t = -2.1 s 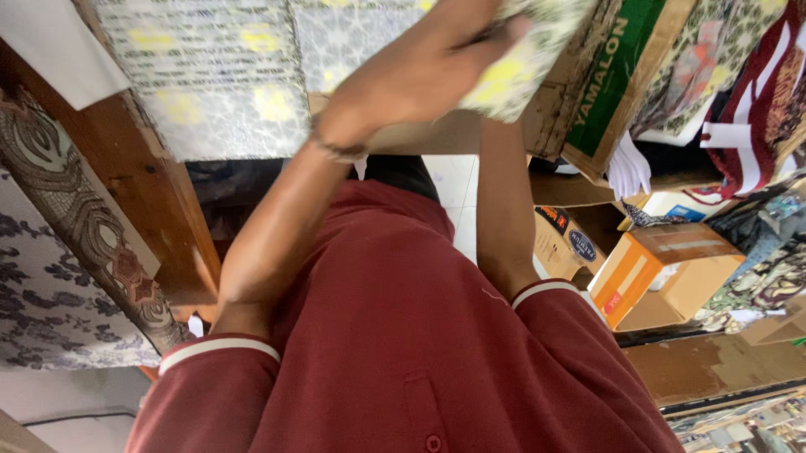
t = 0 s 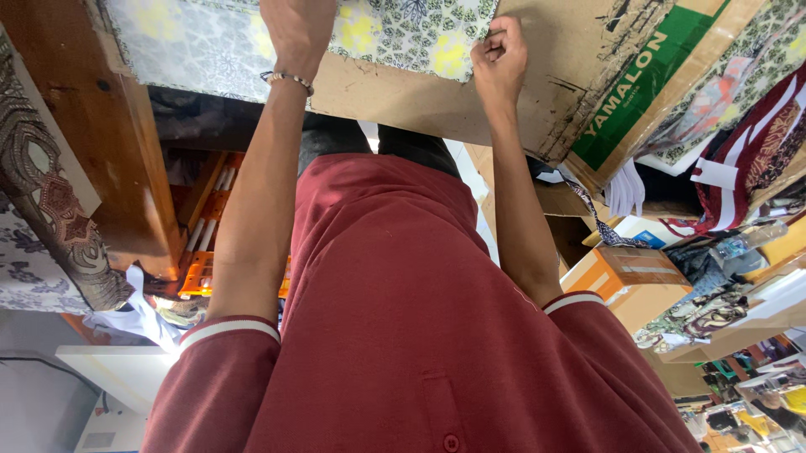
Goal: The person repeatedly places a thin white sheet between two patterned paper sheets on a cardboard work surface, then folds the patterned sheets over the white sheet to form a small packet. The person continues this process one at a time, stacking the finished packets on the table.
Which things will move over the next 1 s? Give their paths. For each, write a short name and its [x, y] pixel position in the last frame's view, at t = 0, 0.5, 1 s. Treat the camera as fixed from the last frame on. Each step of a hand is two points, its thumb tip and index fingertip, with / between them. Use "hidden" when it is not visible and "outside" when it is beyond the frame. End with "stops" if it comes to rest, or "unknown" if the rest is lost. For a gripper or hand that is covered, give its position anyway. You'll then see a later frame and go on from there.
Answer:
green and yellow patterned sheet: [413, 30] [422, 4] [422, 4]
right hand: [466, 9]/outside [495, 34]/[515, 23] [462, 52]/[475, 42]

